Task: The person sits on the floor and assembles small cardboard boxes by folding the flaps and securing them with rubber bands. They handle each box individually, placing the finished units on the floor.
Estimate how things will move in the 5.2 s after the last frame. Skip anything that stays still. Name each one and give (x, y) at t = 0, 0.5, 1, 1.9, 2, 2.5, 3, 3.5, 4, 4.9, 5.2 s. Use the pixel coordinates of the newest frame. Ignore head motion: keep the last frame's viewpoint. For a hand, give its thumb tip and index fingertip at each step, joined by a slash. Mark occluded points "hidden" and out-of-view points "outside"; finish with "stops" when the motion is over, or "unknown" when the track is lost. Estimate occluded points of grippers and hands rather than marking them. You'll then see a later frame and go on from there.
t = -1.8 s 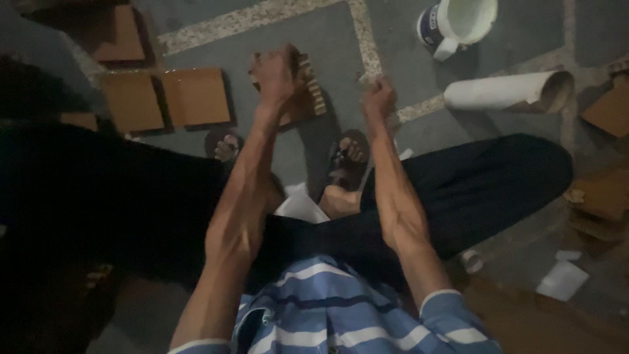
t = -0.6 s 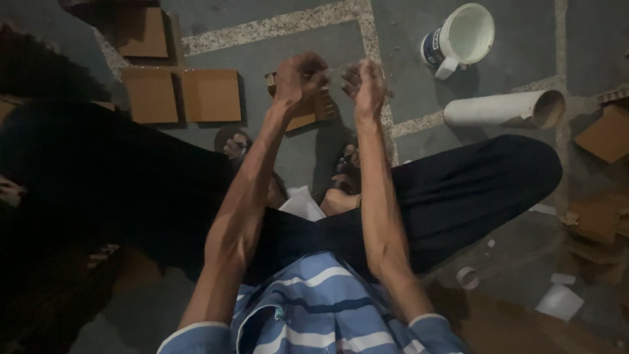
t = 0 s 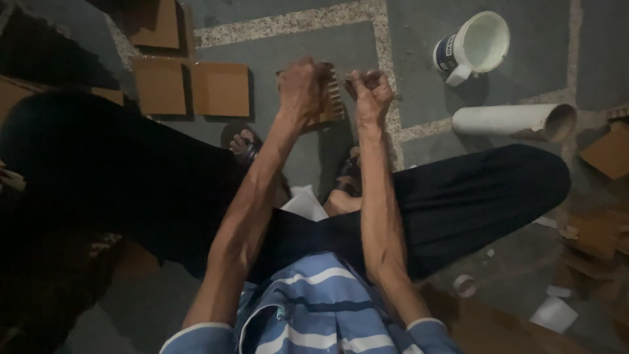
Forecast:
brown honeycomb cardboard box: (316, 98) (316, 98) (308, 92) (316, 90) (317, 85) (317, 85) (318, 86) (308, 48) (312, 86) (311, 99) (312, 98)
thin yellow rubber band: (342, 79) (304, 72) (307, 93) hidden hidden hidden hidden (289, 49) (314, 74) (323, 87) (324, 86)
left hand: (323, 76)/(327, 67) (249, 81)/(261, 50) (273, 88)/(273, 73) (325, 78)/(293, 36) (325, 72)/(294, 31) (323, 73)/(295, 30) (321, 79)/(299, 33) (322, 76)/(315, 65) (269, 70)/(291, 68) (292, 79)/(301, 73) (293, 80)/(301, 73)
right hand: (355, 72)/(364, 72) (349, 73)/(345, 60) (330, 96)/(335, 66) (339, 129)/(336, 107) (338, 127)/(336, 106) (339, 131)/(345, 111) (327, 114)/(333, 101) (313, 95)/(327, 81) (476, 68)/(439, 2) (432, 94)/(406, 6) (436, 86)/(405, 5)

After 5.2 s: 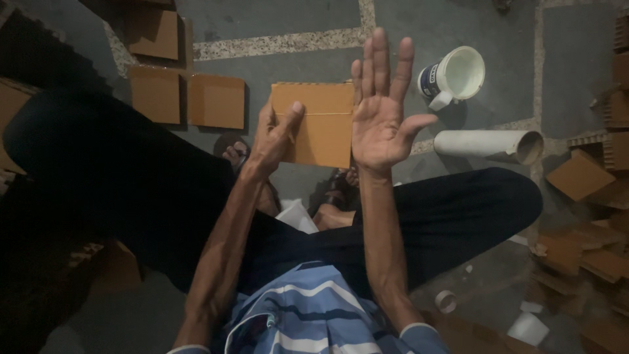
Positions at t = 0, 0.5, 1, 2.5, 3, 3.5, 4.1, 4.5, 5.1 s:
brown honeycomb cardboard box: (313, 124) (317, 122) (318, 125) (340, 122) (326, 123) (321, 123) (320, 119) (324, 107) (325, 109)
thin yellow rubber band: (324, 113) (329, 112) (331, 114) (340, 110) (329, 109) (327, 112) (327, 107) (326, 95) (330, 99)
left hand: (297, 106)/(302, 99) (299, 104)/(305, 97) (301, 106)/(309, 99) (296, 102)/(320, 103) (298, 101)/(321, 101) (301, 102)/(319, 105) (293, 101)/(307, 98) (286, 95)/(306, 96) (289, 96)/(304, 94)
right hand: (436, 122)/(408, 49) (429, 140)/(410, 60) (443, 133)/(422, 56) (555, 154)/(539, 58) (458, 115)/(426, 39) (435, 114)/(408, 50) (433, 136)/(410, 74) (324, 178)/(394, 116) (321, 152)/(377, 120)

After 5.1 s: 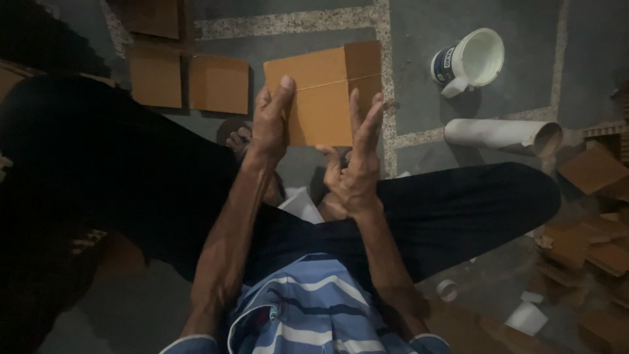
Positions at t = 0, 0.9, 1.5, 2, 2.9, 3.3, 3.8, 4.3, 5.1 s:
brown honeycomb cardboard box: (323, 94) (322, 100) (318, 106) (320, 106) (314, 75) (324, 67) (320, 57) (458, 37) hidden
brown honeycomb cardboard box: (166, 68) (166, 68) (166, 68) (166, 68) (166, 68) (166, 68) (166, 68) (166, 68) (160, 81)
thin yellow rubber band: (329, 84) (329, 89) (330, 97) (331, 97) (309, 61) (317, 53) (328, 67) hidden hidden
left hand: (286, 80)/(301, 79) (288, 84)/(303, 82) (294, 87)/(304, 77) (297, 91)/(307, 84) (264, 74)/(289, 65) (284, 82)/(295, 71) (313, 95)/(319, 89) (305, 101)/(300, 110) (265, 99)/(256, 102)
right hand: (319, 140)/(378, 107) (326, 157)/(406, 85) (348, 146)/(402, 73) (344, 143)/(396, 71) (334, 146)/(386, 103) (311, 111)/(349, 80) (341, 95)/(335, 91) (433, 94)/(430, 98) (270, 98)/(246, 95)

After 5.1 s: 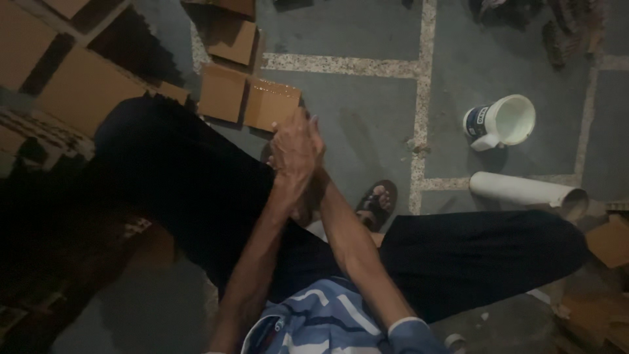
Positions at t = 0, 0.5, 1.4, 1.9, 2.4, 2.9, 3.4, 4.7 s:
brown honeycomb cardboard box: (234, 88) (316, 82) (358, 100) (361, 97) (360, 101) (363, 109) (355, 120) (361, 124)
left hand: (314, 120)/(305, 121) (302, 106)/(296, 89) (335, 140)/(333, 123) (357, 60)/(356, 36) (357, 69)/(372, 66) (360, 98)/(382, 89) (369, 115)/(372, 99) (364, 118)/(370, 97)
right hand: (315, 119)/(295, 113) (369, 114)/(368, 120) (369, 119)/(390, 107) (363, 115)/(391, 107) (371, 123)/(385, 114) (367, 122)/(386, 111) (362, 120)/(379, 112) (402, 147)/(403, 145)

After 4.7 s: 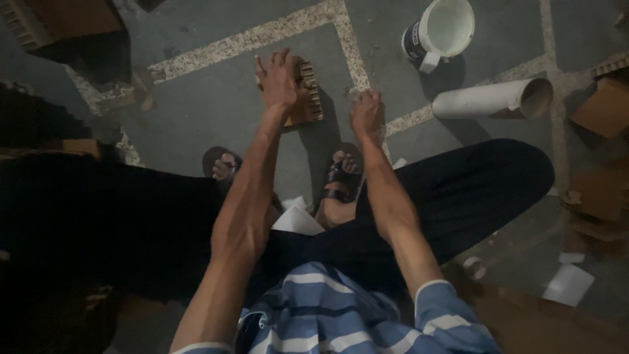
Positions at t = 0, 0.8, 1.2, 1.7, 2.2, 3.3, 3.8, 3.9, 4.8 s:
brown honeycomb cardboard box: (298, 93) (296, 92) (295, 91) (295, 91) (289, 85) (296, 82) (289, 86) (289, 84) (289, 92)
thin yellow rubber band: hidden (329, 83) (319, 81) (289, 87) (286, 90) hidden (273, 96) (272, 94) (295, 80)
left hand: (302, 85)/(297, 60) (303, 80)/(299, 59) (307, 77)/(302, 64) (249, 77)/(262, 76) (257, 78)/(254, 57) (308, 68)/(270, 29) (323, 113)/(299, 90) (319, 114)/(301, 93) (250, 76)/(265, 73)
right hand: (357, 99)/(359, 97) (328, 73)/(326, 83) (324, 67)/(322, 69) (318, 82)/(316, 68) (312, 95)/(317, 62) (318, 108)/(316, 102) (318, 110)/(311, 109) (317, 111)/(310, 112) (473, 75)/(433, 5)

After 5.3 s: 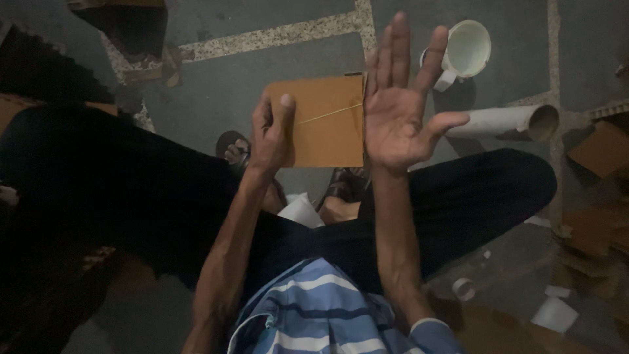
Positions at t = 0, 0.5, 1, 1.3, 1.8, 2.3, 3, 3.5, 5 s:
brown honeycomb cardboard box: (318, 122) (316, 127) (314, 120) (313, 119) (292, 114) (290, 115) (290, 116) (291, 114) (310, 127)
thin yellow rubber band: (329, 114) (330, 121) (327, 112) (329, 110) (304, 104) (305, 106) (306, 107) (306, 106) (325, 121)
left hand: (288, 99)/(297, 93) (290, 102)/(296, 94) (286, 93)/(273, 71) (285, 98)/(280, 74) (261, 98)/(262, 81) (260, 97)/(264, 85) (260, 97)/(263, 81) (260, 96)/(266, 84) (283, 106)/(281, 87)
right hand: (471, 126)/(444, 39) (460, 134)/(438, 45) (439, 118)/(408, 32) (441, 114)/(405, 28) (445, 142)/(428, 48) (339, 191)/(369, 106) (334, 187)/(369, 109) (332, 201)/(385, 129) (359, 164)/(396, 84)

